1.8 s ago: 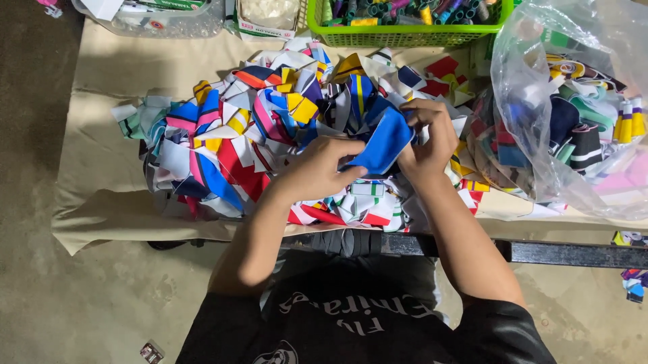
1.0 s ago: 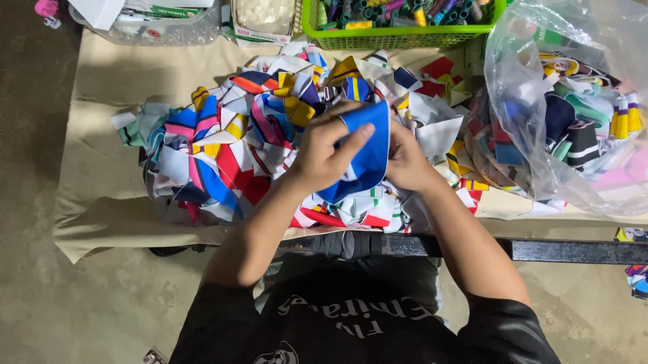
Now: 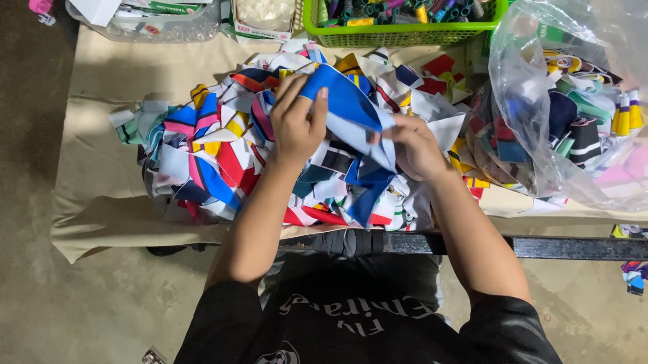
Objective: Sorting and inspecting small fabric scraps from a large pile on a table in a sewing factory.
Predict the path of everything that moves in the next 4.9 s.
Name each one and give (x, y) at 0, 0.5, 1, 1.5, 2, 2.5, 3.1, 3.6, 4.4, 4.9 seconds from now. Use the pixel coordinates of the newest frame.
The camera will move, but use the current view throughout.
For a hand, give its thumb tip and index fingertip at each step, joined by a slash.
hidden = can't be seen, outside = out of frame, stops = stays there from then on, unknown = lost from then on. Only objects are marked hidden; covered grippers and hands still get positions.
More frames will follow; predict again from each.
blue fabric strip with white backing: (354, 116) (377, 141) (365, 129) (365, 121) (364, 133) (369, 135) (365, 139) (368, 141) (367, 133) (363, 118)
left hand: (326, 88)/(325, 105) (375, 127)/(371, 113) (342, 104)/(328, 116) (329, 98)/(325, 110) (331, 120)/(328, 128) (364, 128)/(373, 102) (361, 123)/(379, 114) (358, 125)/(372, 127) (339, 110)/(331, 128) (312, 94)/(311, 115)
right hand: (389, 134)/(373, 136) (378, 97)/(373, 125) (377, 111)/(375, 138) (410, 88)/(406, 133) (407, 92)/(400, 115) (387, 111)/(388, 127) (380, 121)/(378, 130) (389, 114)/(386, 114) (380, 132)/(386, 136) (396, 123)/(400, 124)

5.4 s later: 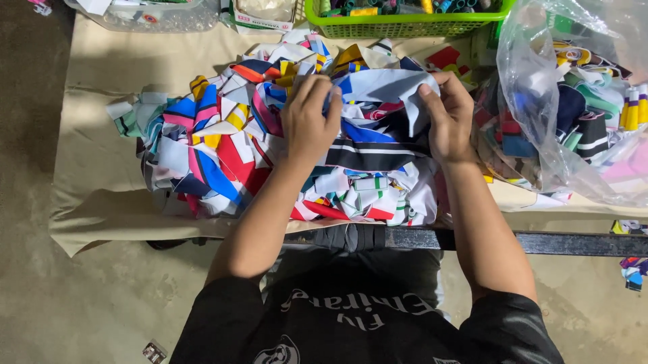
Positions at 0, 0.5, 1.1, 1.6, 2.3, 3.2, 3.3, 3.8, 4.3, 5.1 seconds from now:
blue fabric strip with white backing: (377, 87) (386, 127) (370, 110) (371, 110) (378, 111) (376, 146) (374, 152) (357, 119) (369, 115) (313, 110)
left hand: (337, 84)/(333, 97) (382, 134)/(382, 136) (362, 109)/(356, 116) (377, 128)/(383, 124) (369, 115)/(364, 117) (311, 191)/(315, 191) (303, 195)/(305, 192) (245, 145)/(242, 130) (261, 125)/(256, 123) (209, 101)/(203, 94)
right hand: (424, 85)/(420, 87) (386, 130)/(387, 122) (397, 98)/(397, 94) (392, 107)/(397, 108) (421, 93)/(412, 95) (448, 106)/(442, 109) (463, 89)/(450, 97) (483, 98)/(471, 96) (513, 96)/(499, 115) (433, 101)/(435, 101)

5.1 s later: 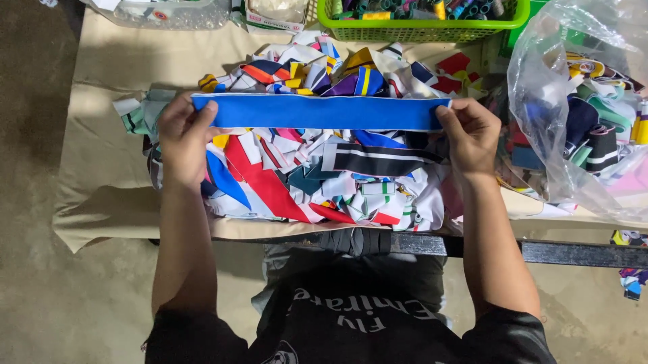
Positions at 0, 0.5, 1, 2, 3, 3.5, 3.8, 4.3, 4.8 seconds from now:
blue fabric strip with white backing: (322, 112) (333, 107) (316, 111) (377, 116) (382, 132) (380, 132) (385, 132) (388, 130) (381, 130)
left hand: (218, 100)/(213, 93) (219, 94)/(211, 96) (206, 113)/(201, 116) (393, 107)/(384, 110) (361, 122)/(366, 117) (361, 124)/(365, 117) (358, 125)/(379, 113) (360, 128)/(378, 114) (360, 127)/(366, 112)
right hand: (442, 106)/(444, 106) (455, 100)/(451, 106) (428, 94)/(427, 96) (397, 115)/(397, 117) (413, 131)/(414, 115) (410, 121)/(391, 118) (417, 116)/(398, 119) (431, 122)/(411, 113) (427, 125)/(414, 117)

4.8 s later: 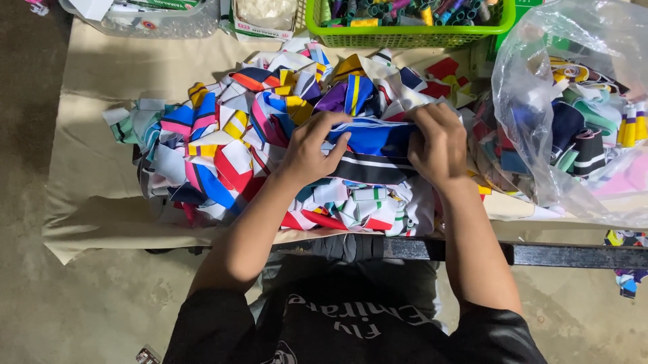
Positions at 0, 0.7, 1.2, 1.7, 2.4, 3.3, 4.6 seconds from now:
blue fabric strip with white backing: (373, 136) (345, 134) (358, 116) (369, 126) (358, 137) (371, 150) (370, 146)
left hand: (351, 134)/(357, 120) (310, 106)/(305, 110) (322, 111)/(317, 106) (335, 129)/(342, 128) (315, 120)/(320, 116) (386, 163)/(378, 160) (364, 140)/(365, 135)
right hand: (419, 130)/(406, 123) (376, 157)/(372, 151) (415, 119)/(402, 112) (390, 143)/(391, 100) (397, 142)/(387, 144) (372, 132)/(369, 148) (379, 148)/(376, 138)

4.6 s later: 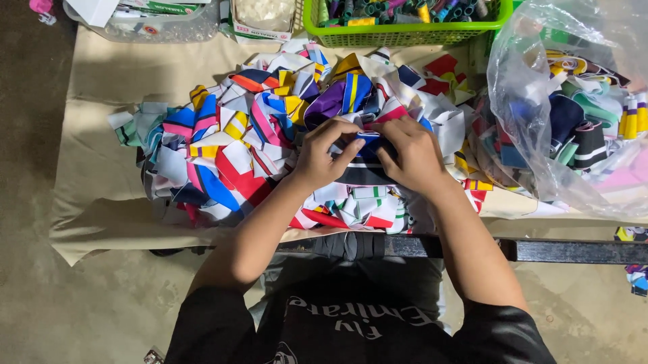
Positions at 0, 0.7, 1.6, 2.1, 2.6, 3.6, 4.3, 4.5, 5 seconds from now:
blue fabric strip with white backing: (369, 144) (359, 146) (376, 146) (398, 119) (438, 100) (417, 188) (363, 136) stops
left hand: (363, 138)/(363, 133) (348, 125)/(353, 119) (373, 151)/(374, 132) (297, 109)/(311, 114) (284, 102)/(300, 106) (264, 93)/(285, 101) (361, 136)/(361, 122) (358, 136)/(352, 143) (354, 129)/(349, 127)
right hand: (378, 146)/(375, 136) (373, 156)/(374, 157) (395, 145)/(377, 143) (412, 122)/(407, 132) (455, 105)/(449, 79) (428, 196)/(425, 183) (381, 138)/(382, 144) (375, 150)/(364, 136) (375, 133)/(373, 91)

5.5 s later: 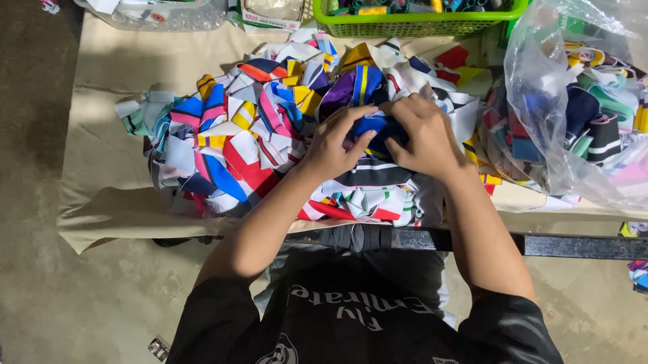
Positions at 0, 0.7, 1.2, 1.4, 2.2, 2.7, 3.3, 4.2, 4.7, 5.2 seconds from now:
left hand: (372, 128)/(379, 111) (374, 140)/(382, 110) (372, 139)/(373, 136) (372, 138)/(374, 134) (371, 140)/(376, 125) (364, 137)/(376, 120) (370, 128)/(366, 136) (373, 134)/(373, 135) (374, 128)/(375, 132) (357, 123)/(360, 111)
right hand: (386, 138)/(386, 119) (384, 147)/(388, 125) (392, 139)/(384, 117) (392, 138)/(388, 118) (389, 141)/(383, 126) (391, 125)/(392, 110) (383, 108)/(389, 103) (385, 115)/(394, 96) (374, 122)/(383, 101) (370, 123)/(380, 113)

